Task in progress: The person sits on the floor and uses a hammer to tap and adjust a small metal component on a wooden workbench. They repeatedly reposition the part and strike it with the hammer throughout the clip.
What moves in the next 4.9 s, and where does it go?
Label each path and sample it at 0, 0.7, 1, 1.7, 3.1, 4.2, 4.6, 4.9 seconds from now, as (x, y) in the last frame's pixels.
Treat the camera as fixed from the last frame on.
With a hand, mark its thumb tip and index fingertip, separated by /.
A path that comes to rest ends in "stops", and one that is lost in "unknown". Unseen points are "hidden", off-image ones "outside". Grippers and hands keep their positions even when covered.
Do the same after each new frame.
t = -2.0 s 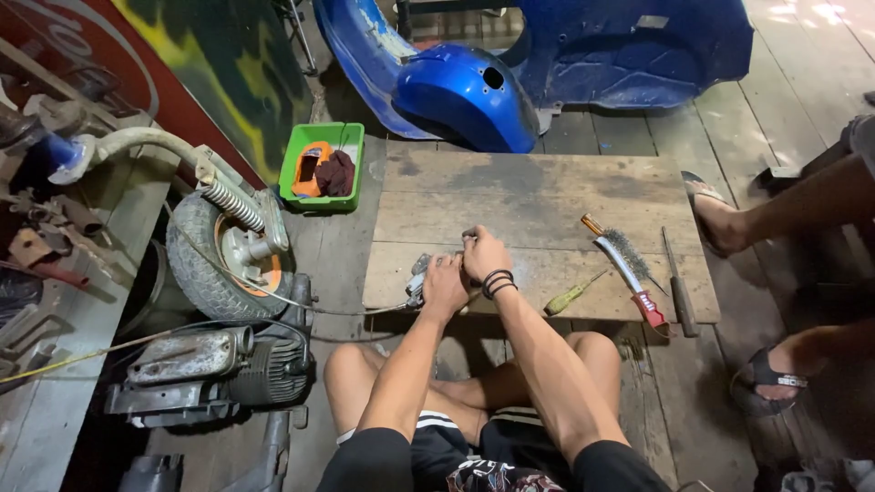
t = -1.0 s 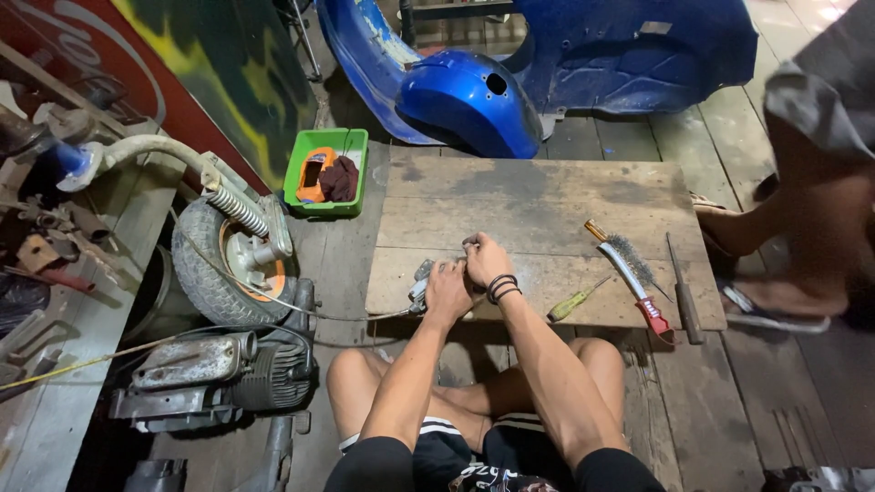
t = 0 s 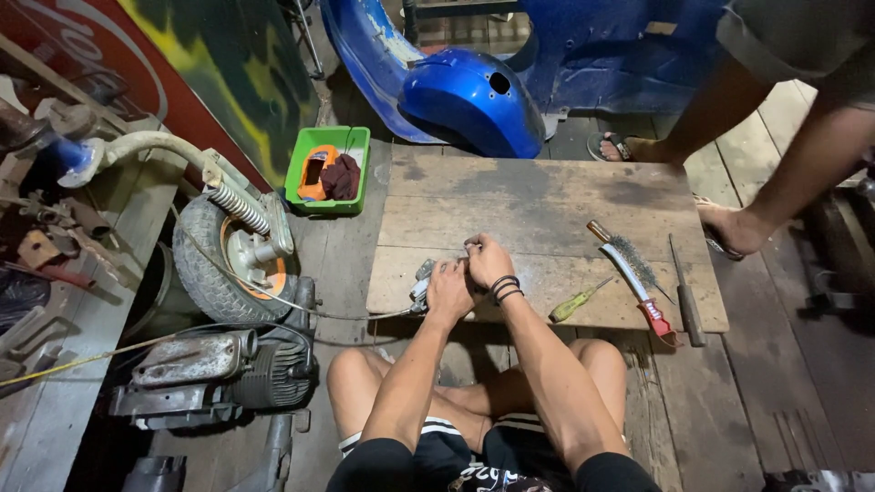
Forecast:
left hand: (478, 287)/(472, 278) (480, 287)/(472, 279) (481, 289)/(473, 279) (480, 288)/(472, 279) (441, 264)/(417, 264) stops

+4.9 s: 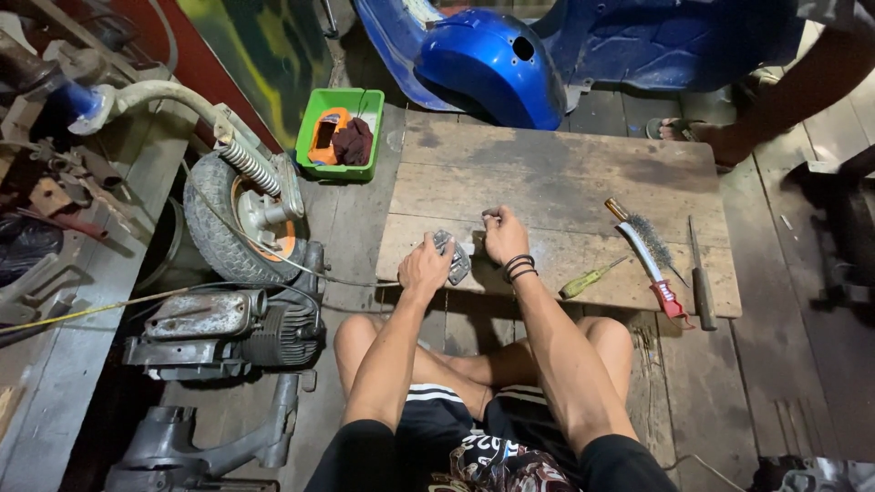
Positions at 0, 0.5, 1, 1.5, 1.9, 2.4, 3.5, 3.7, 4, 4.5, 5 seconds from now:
left hand: (451, 244)/(432, 246) (449, 245)/(433, 243) (451, 246)/(432, 242) (451, 242)/(433, 242) (462, 258)/(431, 232) (467, 264)/(432, 231) (469, 274)/(432, 233) stops

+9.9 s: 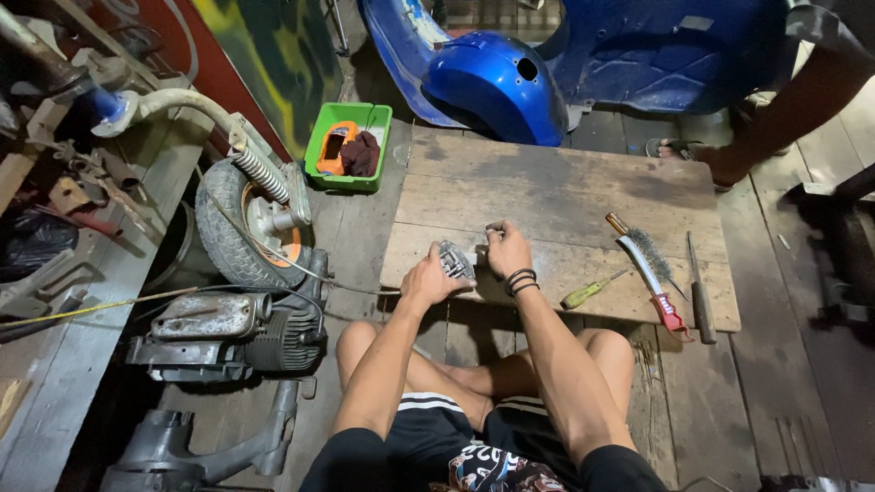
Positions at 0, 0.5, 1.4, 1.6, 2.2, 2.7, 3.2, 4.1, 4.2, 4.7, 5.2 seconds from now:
right hand: (490, 230)/(488, 228) (490, 230)/(488, 227) (491, 229)/(489, 227) (490, 229)/(488, 227) (491, 230)/(488, 228) (490, 228)/(488, 227) (490, 229)/(488, 227) (490, 226)/(489, 225) (491, 225)/(490, 224) (497, 220)/(495, 219) (494, 210)/(497, 209)

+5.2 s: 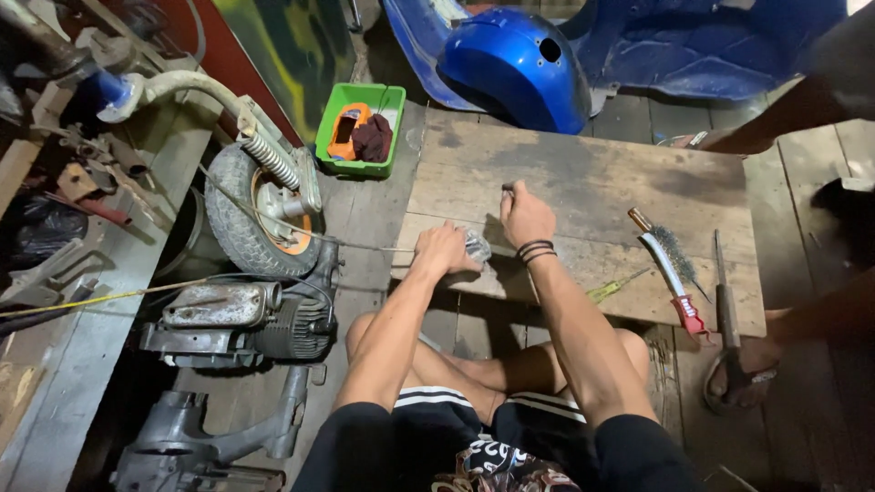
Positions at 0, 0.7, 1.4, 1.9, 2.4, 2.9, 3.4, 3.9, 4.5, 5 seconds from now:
grey metal pedal assembly with cable: (476, 246) (481, 245) (499, 249) stops
left hand: (484, 271)/(458, 236) (488, 256)/(475, 230) (487, 258)/(467, 239) (492, 250)/(467, 239) (492, 244)/(467, 239) stops
right hand: (506, 195)/(509, 194) (518, 182)/(522, 182) (552, 238)/(564, 227) (529, 257)/(539, 259) (529, 257)/(535, 256) (518, 257)/(527, 262) stops

